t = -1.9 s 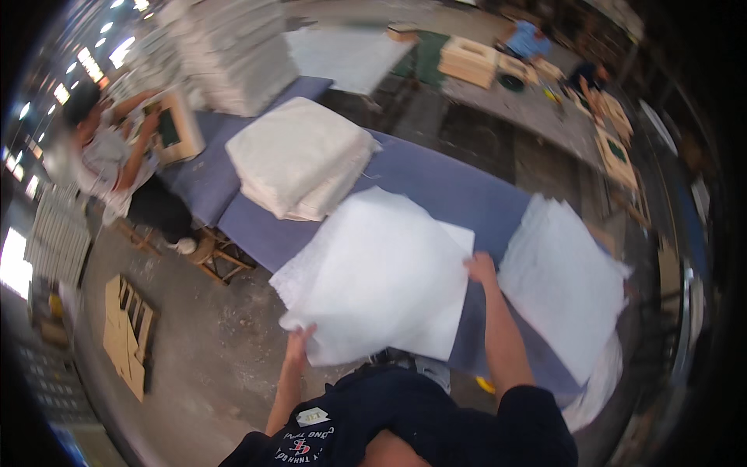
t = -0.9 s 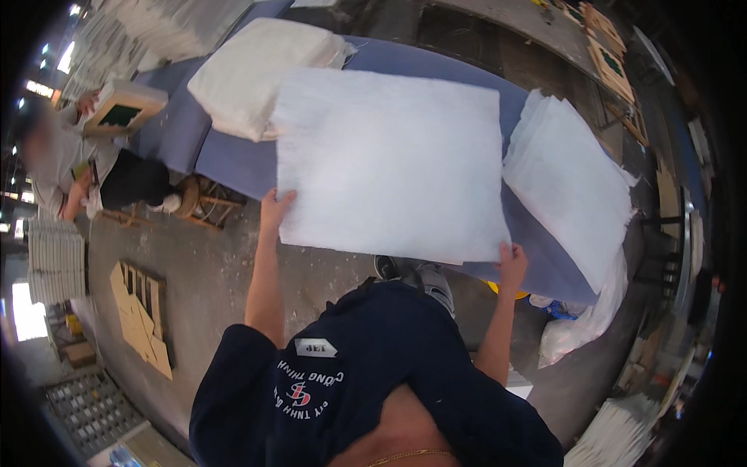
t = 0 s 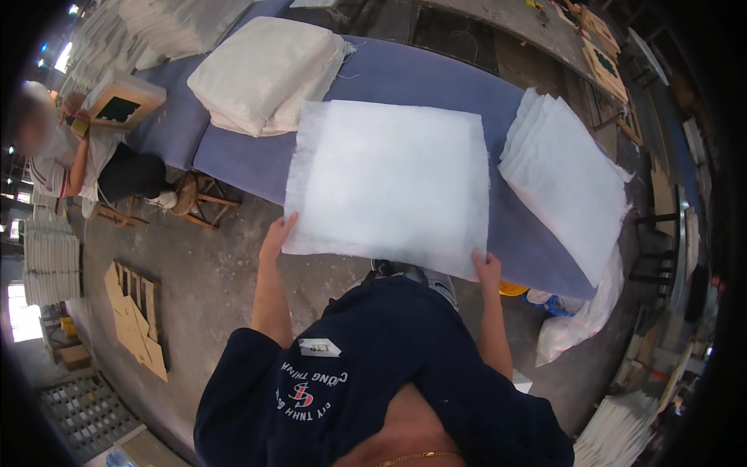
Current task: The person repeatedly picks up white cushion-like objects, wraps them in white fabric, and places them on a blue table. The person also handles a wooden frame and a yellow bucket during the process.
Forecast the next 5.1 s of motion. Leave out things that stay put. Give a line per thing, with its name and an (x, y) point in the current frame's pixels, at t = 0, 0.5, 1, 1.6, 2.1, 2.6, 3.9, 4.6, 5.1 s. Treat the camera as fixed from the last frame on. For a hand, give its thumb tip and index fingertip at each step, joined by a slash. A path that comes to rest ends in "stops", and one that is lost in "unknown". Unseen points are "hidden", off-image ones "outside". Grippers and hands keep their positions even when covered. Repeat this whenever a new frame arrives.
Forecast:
white batting sheet: (391, 184) (394, 193) (386, 187) (389, 182) (392, 175) (394, 178) (392, 164) (397, 178) (393, 184)
left hand: (298, 214)/(295, 216) (286, 235)/(284, 236) (361, 251)/(362, 248) (353, 271)/(349, 270) (320, 167)/(317, 160) (346, 114)/(344, 97) (328, 115)/(323, 102) (300, 198)/(302, 205) (291, 233)/(290, 230)
right hand: (475, 254)/(479, 256) (479, 273)/(481, 271) (472, 272)/(482, 258) (477, 267)/(480, 261) (497, 210)/(496, 206) (457, 161)/(453, 157) (482, 141)/(485, 140) (470, 237)/(473, 251) (462, 267)/(466, 263)

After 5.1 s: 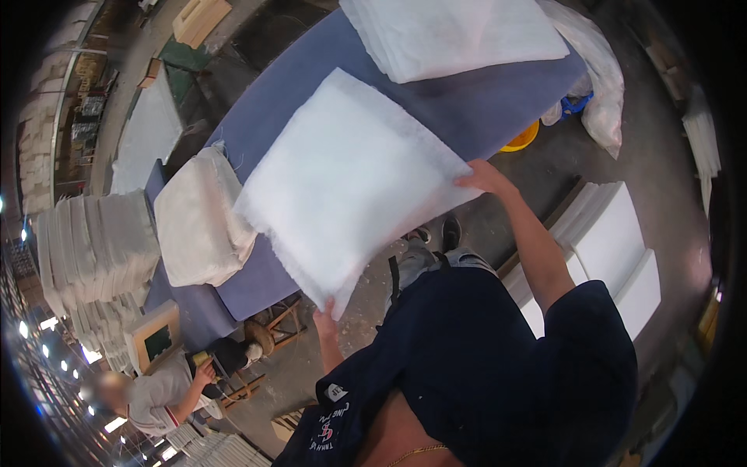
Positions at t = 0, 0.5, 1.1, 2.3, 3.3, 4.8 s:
left hand: (330, 298)/(330, 295) (348, 297)/(343, 297) (349, 299)/(337, 294) (389, 318)/(388, 311) (297, 352)/(300, 348) (190, 267)/(198, 273)
right hand: (457, 181)/(460, 172) (477, 162)/(478, 157) (442, 180)/(437, 161) (505, 305)/(503, 302) (245, 258)/(253, 237) (260, 219)/(278, 206)

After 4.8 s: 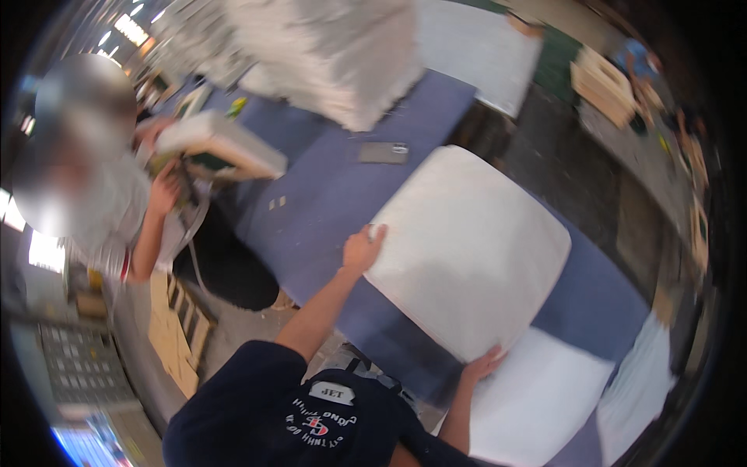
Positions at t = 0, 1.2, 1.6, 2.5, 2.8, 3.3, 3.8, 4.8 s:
cream covered cushion: (469, 248) (462, 232) (464, 216) stops
left hand: (384, 229)/(369, 229) (370, 243)/(352, 227) (365, 369)/(368, 364) (417, 419)/(417, 413) outside outside/(524, 466) outside/(614, 466) (606, 462)/(607, 456)
right hand: (498, 347)/(505, 348) (502, 310)/(511, 312) (496, 414)/(504, 405) outside outside outside outside (580, 445)/(580, 442)

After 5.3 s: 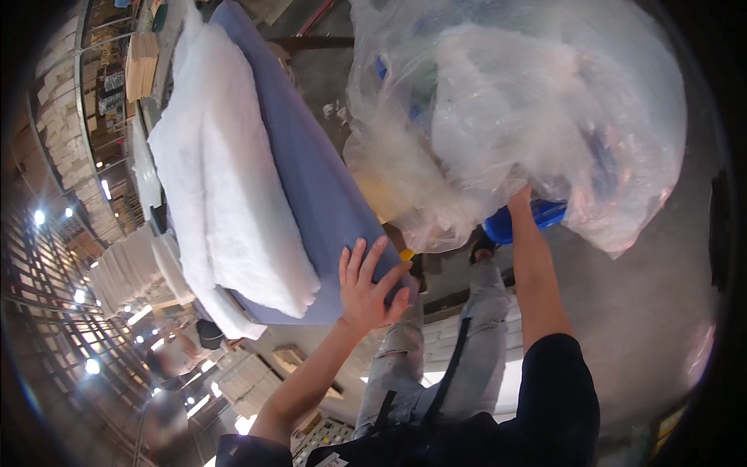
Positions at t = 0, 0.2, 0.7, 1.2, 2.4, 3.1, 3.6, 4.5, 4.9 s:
cream fabric cushion cover: (496, 193) (503, 204) (478, 365) (329, 365) (260, 373) (253, 367) (231, 377) (229, 390) (216, 398)
left hand: (405, 287)/(405, 265) (405, 283)/(405, 261) (468, 351)/(489, 322) (317, 370)/(315, 355) (256, 384)/(258, 372) (249, 374)/(246, 370) (244, 383)/(234, 381) (229, 394)/(224, 392) (217, 410)/(208, 409)
right hand: (500, 185)/(504, 167) (504, 228)/(510, 227) (471, 366)/(483, 350) (344, 369)/(339, 358) (266, 370)/(270, 362) (248, 358)/(252, 358) (237, 377)/(237, 376) (216, 377)/(213, 373) (203, 379)/(200, 379)

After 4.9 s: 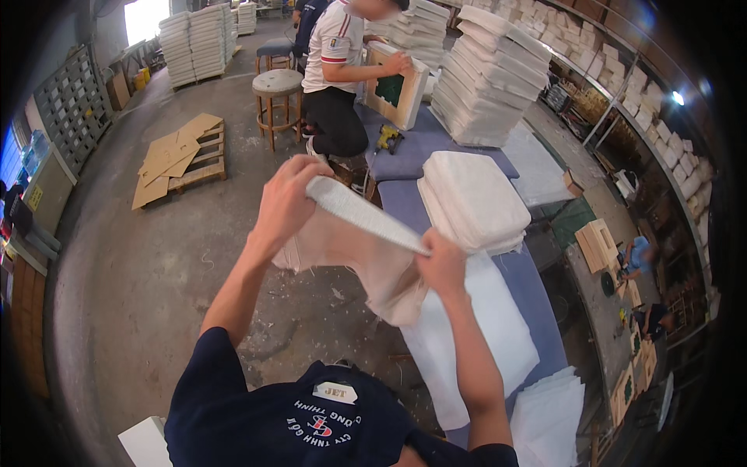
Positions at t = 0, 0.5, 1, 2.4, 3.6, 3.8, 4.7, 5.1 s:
cream fabric cushion cover: (356, 248) (395, 225) (426, 198) (433, 288) (513, 309) (512, 303) (542, 311) (527, 348)
left hand: (304, 193)/(327, 173) (334, 141)/(358, 124) (364, 82)/(385, 65) (406, 392)/(413, 384) (311, 213)/(323, 218) (376, 319)/(385, 333) (416, 220)/(426, 219) (430, 332)/(425, 343)
right hand: (420, 254)/(426, 245) (474, 240)/(485, 229) (550, 207)/(555, 208) (485, 247)/(480, 232) (564, 296)/(559, 279) (543, 280)/(535, 262) (622, 364)/(628, 335) (613, 365)/(615, 344)

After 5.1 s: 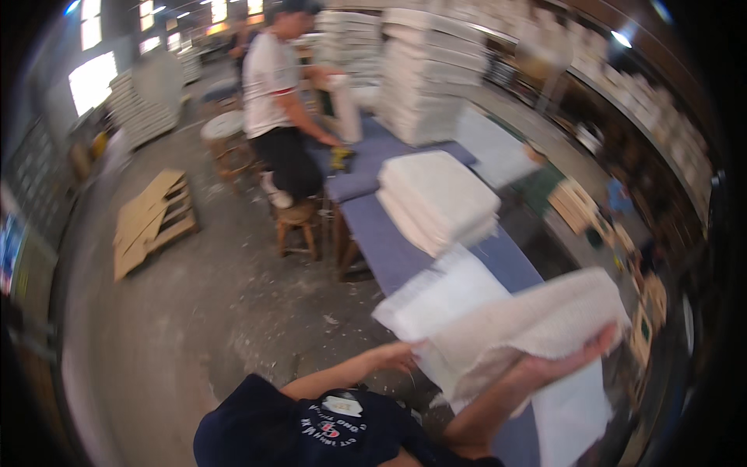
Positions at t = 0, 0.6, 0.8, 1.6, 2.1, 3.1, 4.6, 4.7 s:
cream fabric cushion cover: (519, 333) (462, 300) (442, 297) (496, 281) (565, 255) (533, 274) (466, 336) (466, 336)
left hand: (423, 339)/(423, 349) (442, 338)/(458, 353) (428, 312)/(448, 311) (473, 152)/(482, 154) (503, 168)/(511, 186) (486, 204)/(486, 209) (387, 292)/(382, 289) (336, 265)/(356, 260)
right hand: (609, 330)/(607, 307) (551, 293)/(556, 276) (541, 282)/(546, 266) (636, 301)/(632, 290) (619, 346)/(626, 340) (599, 322)/(591, 313) (505, 395)/(501, 389) (517, 402)/(514, 395)

